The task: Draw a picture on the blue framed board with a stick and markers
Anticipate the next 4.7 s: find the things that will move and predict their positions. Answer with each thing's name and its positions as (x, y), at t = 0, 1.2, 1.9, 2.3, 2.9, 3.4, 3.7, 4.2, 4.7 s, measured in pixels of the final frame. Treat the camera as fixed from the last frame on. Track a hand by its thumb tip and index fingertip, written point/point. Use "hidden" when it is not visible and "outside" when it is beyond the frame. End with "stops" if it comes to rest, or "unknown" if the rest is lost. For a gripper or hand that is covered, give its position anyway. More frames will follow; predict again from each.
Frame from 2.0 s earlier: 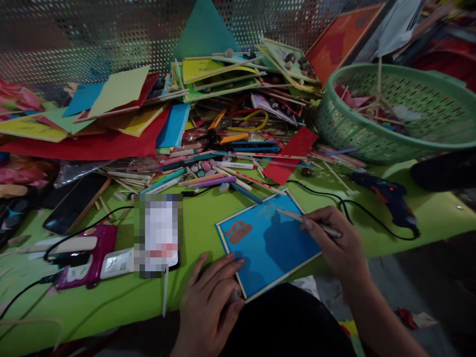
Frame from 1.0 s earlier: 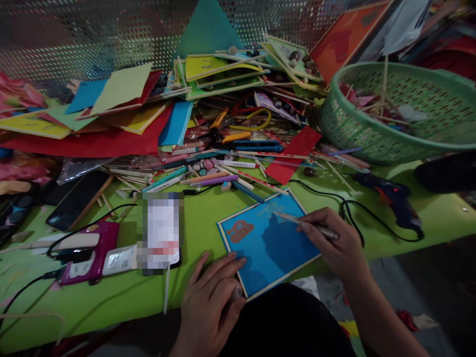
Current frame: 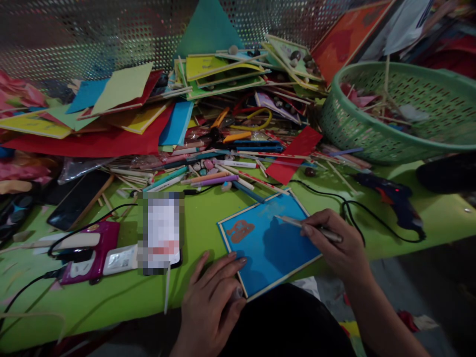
right hand: (304, 225)/(305, 229) (303, 228)/(303, 231) (302, 227)/(301, 229) (300, 227)/(300, 228) (299, 230)/(299, 231) (300, 230)/(299, 231) (300, 228)/(299, 229) (297, 230)/(296, 230) (296, 229)/(295, 228)

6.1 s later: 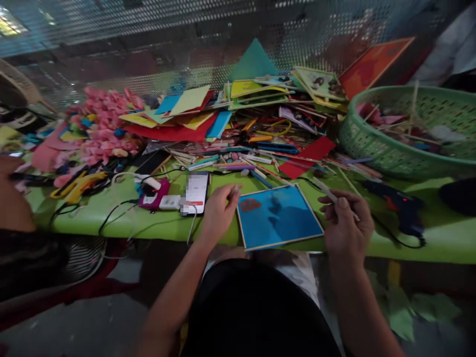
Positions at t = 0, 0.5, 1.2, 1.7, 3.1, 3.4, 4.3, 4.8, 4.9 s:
blue framed board: (278, 216) (278, 216) (278, 219) (281, 207) (276, 201) (274, 200) (279, 215) stops
cream marker: (329, 194) (332, 199) (346, 198) (339, 205) (350, 190) (346, 195) (343, 193) (340, 194) (339, 194)
left hand: (237, 192)/(241, 188) (248, 194)/(243, 190) (252, 195)/(249, 190) (248, 188)/(250, 181) (242, 185)/(253, 185) (241, 184)/(254, 186) (252, 190)/(246, 174) (242, 185)/(237, 176) (239, 184)/(234, 174)
right hand: (339, 199)/(333, 195) (336, 198)/(327, 195) (341, 199)/(340, 192) (316, 205)/(333, 191) (350, 206)/(352, 193) (340, 207)/(351, 190) (337, 205)/(343, 195) stops

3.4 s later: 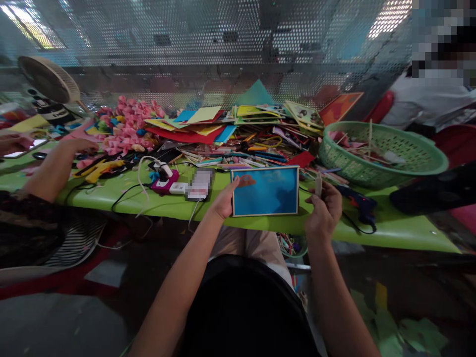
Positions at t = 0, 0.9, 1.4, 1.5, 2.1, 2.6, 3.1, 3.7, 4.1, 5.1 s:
blue framed board: (266, 191) (269, 206) stops
cream marker: (318, 186) (316, 186) (314, 186) (314, 187) (312, 187) (289, 190) (279, 193) (271, 196) (262, 191) hidden
left hand: (241, 174)/(250, 179) (248, 182)/(245, 171) (241, 178)/(238, 173) (239, 177)/(235, 171) (243, 165)/(241, 162) (255, 176)/(254, 176) (261, 182)/(258, 184) (261, 182)/(263, 190) (250, 182)/(255, 182) (260, 210)/(261, 215)
right hand: (313, 196)/(322, 184) (311, 194)/(317, 188) (310, 194)/(315, 190) (310, 194)/(315, 189) (309, 194)/(314, 189) (286, 195)/(286, 187) (278, 197)/(272, 190) (277, 199)/(272, 196) (275, 197)/(270, 195) (222, 157)/(221, 159)

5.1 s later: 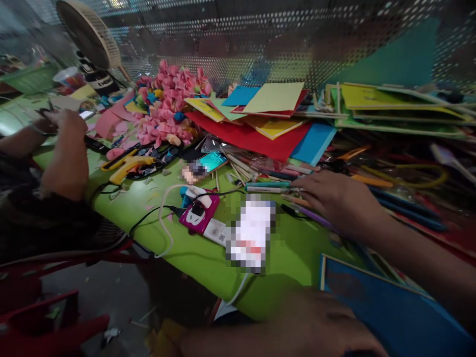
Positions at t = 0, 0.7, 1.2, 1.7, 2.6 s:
white marker with teal cap: (268, 188) (264, 188) (280, 171) hidden hidden
right hand: (302, 190)/(293, 186) (277, 188)/(272, 185) (296, 176)/(286, 175) (336, 202)/(326, 203) (331, 210)/(326, 210)

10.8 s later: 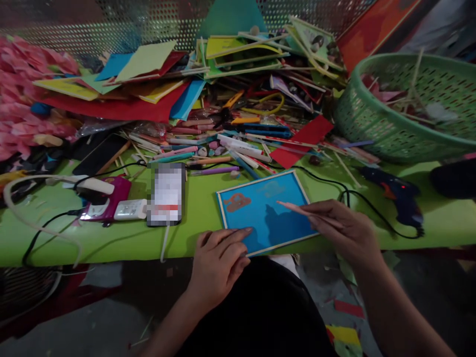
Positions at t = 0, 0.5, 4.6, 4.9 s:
left hand: (245, 252)/(247, 254) (249, 253)/(248, 253) (234, 218)/(246, 203) (235, 217)/(245, 204)

